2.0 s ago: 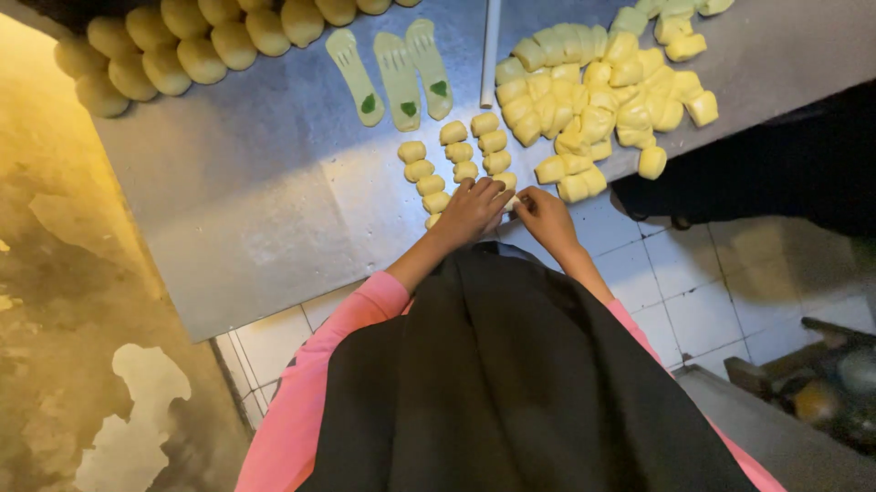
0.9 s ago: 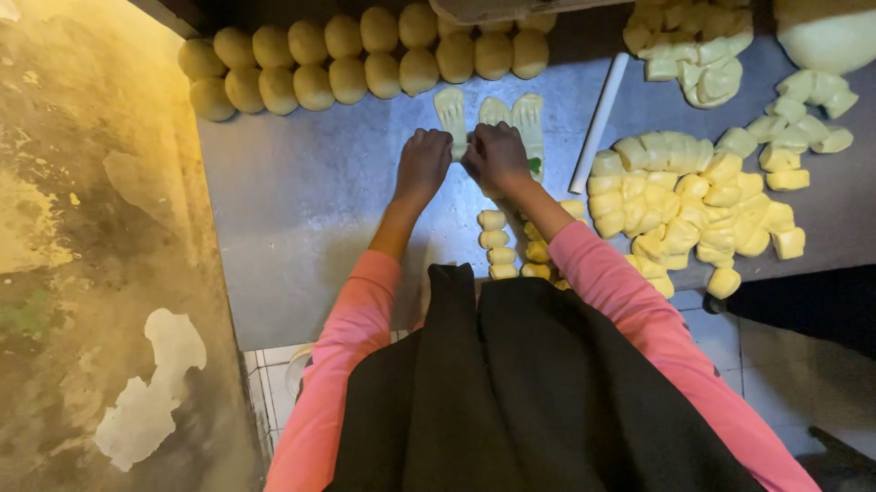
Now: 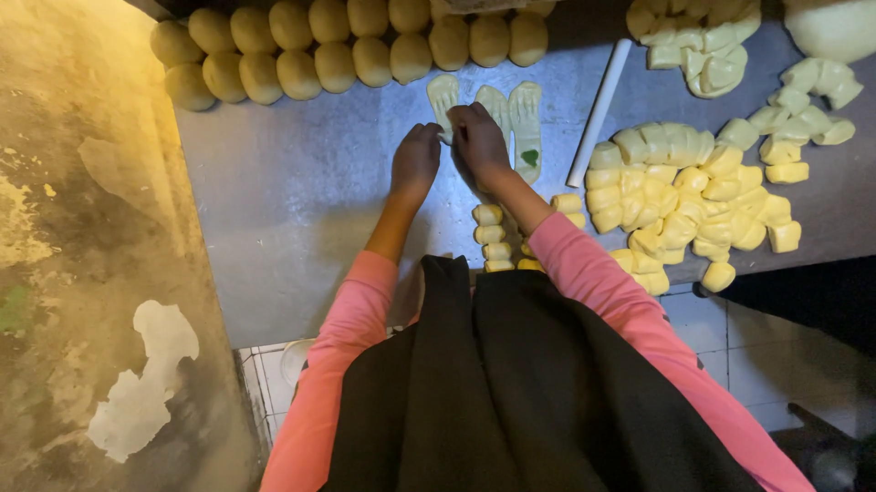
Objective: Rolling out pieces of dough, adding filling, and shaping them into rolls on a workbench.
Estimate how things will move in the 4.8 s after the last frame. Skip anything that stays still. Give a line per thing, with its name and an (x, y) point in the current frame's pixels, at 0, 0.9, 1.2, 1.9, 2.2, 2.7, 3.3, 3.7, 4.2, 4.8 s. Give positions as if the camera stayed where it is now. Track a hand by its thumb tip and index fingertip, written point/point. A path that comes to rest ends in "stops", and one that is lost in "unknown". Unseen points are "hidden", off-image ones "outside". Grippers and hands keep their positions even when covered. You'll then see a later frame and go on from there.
slit dough strip with green filling: (443, 112) (447, 120) (447, 150) (450, 149) (448, 143) (448, 141) (450, 145) (452, 147) (443, 136) (452, 110)
left hand: (436, 141)/(440, 133) (450, 149)/(446, 132) (450, 190)/(442, 174) (443, 185)/(445, 169) (444, 185)/(443, 160) (447, 184)/(442, 161) (445, 182)/(445, 166) (443, 170)/(442, 169) (423, 154)/(413, 149) (443, 158)/(453, 126)
right hand: (457, 127)/(451, 113) (455, 145)/(467, 110) (460, 190)/(455, 170) (455, 197)/(455, 164) (451, 189)/(451, 156) (457, 174)/(459, 152) (456, 182)/(453, 165) (460, 174)/(464, 163) (434, 201)/(446, 158) (520, 103)/(522, 92)

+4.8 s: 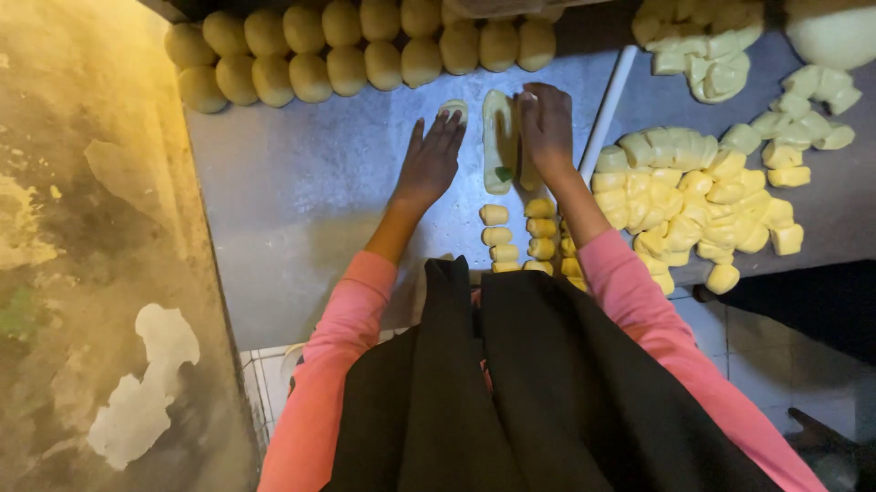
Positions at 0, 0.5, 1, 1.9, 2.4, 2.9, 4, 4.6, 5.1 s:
slit dough strip with green filling: (453, 112) (455, 82) (492, 87) (570, 355) (622, 301) (632, 290) (550, 411) (500, 425) (525, 420)
slit dough strip with green filling: (497, 142) (497, 142) (497, 142) (497, 142) (539, 146) (532, 115) (515, 53) (531, 83) (533, 74)
left hand: (448, 155)/(459, 124) (455, 82)/(453, 69) (493, 67)/(502, 85) (579, 324)/(605, 300) (515, 202)/(524, 188) (523, 166)/(521, 159) (534, 91)/(524, 83) (538, 124)/(536, 109) (542, 61)/(539, 59)
right hand: (526, 100)/(527, 90) (861, 281)/outside unknown

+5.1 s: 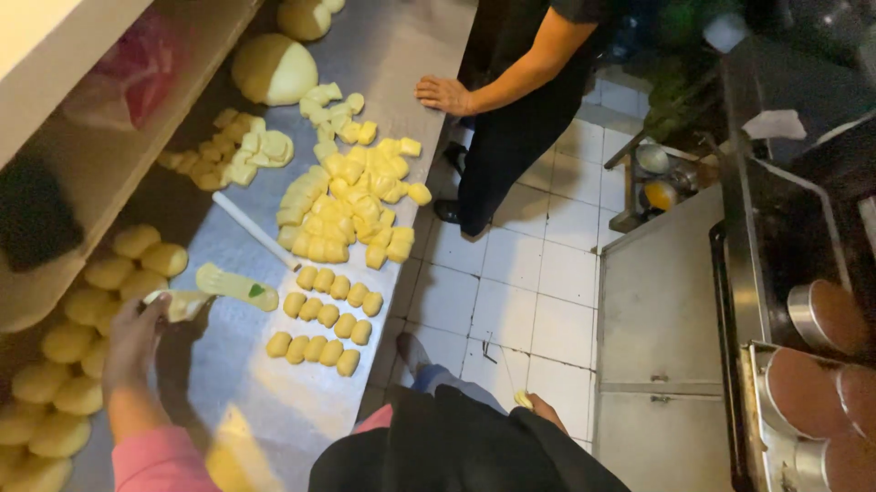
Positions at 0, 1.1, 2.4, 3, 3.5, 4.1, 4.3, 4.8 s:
slit dough strip with green filling: (523, 400) (319, 333) (277, 349) stops
slit dough strip with green filling: (175, 303) outside outside outside outside outside outside outside
left hand: (164, 295)/(166, 295) outside outside outside outside outside outside outside
right hand: (530, 394)/(520, 399) (316, 335)/(302, 338) outside outside outside outside outside (225, 491)/(205, 473)

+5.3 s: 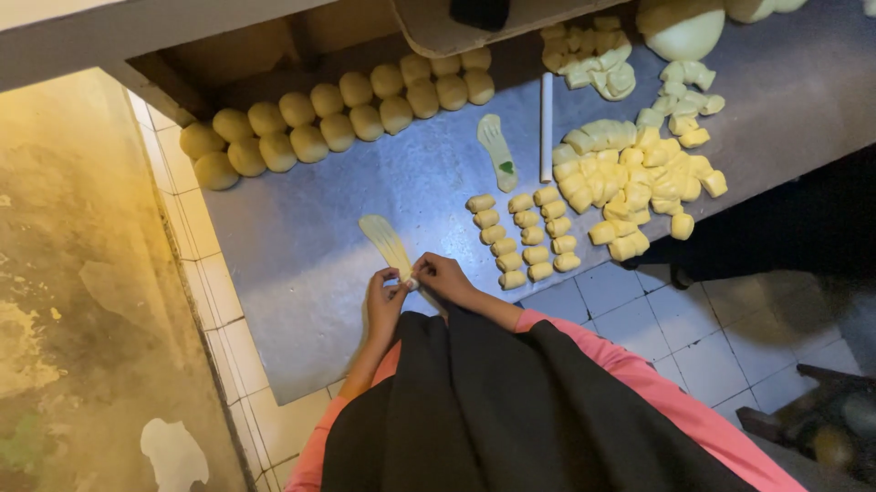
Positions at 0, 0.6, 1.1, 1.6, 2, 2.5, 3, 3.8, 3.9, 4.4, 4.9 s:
slit dough strip with green filling: (391, 251) (370, 264) (373, 262) (379, 269) (375, 265) (358, 265) (356, 255) (352, 239) (374, 231) (438, 246) (454, 230)
slit dough strip with green filling: (498, 152) (498, 152) (498, 152) (498, 152) (498, 152) (498, 152) (498, 152) (498, 152) (498, 152) (481, 176) (467, 182)
left hand: (409, 284)/(399, 274) (388, 299)/(379, 280) (391, 285)/(381, 275) (398, 293)/(389, 287) (386, 282)/(381, 282) (350, 283)/(342, 278) (324, 299)/(319, 290) (350, 234)/(348, 235) (367, 220)/(378, 231) (434, 235)/(442, 244) (467, 231)/(452, 221)
right hand: (416, 276)/(415, 269) (399, 297)/(387, 279) (394, 283)/(390, 269) (400, 290)/(395, 283) (395, 278)/(396, 274) (377, 306)/(365, 275) (321, 246)/(319, 213) (548, 233)/(540, 232) (563, 247)/(558, 244) (494, 212)/(510, 200) (486, 199)/(492, 195)

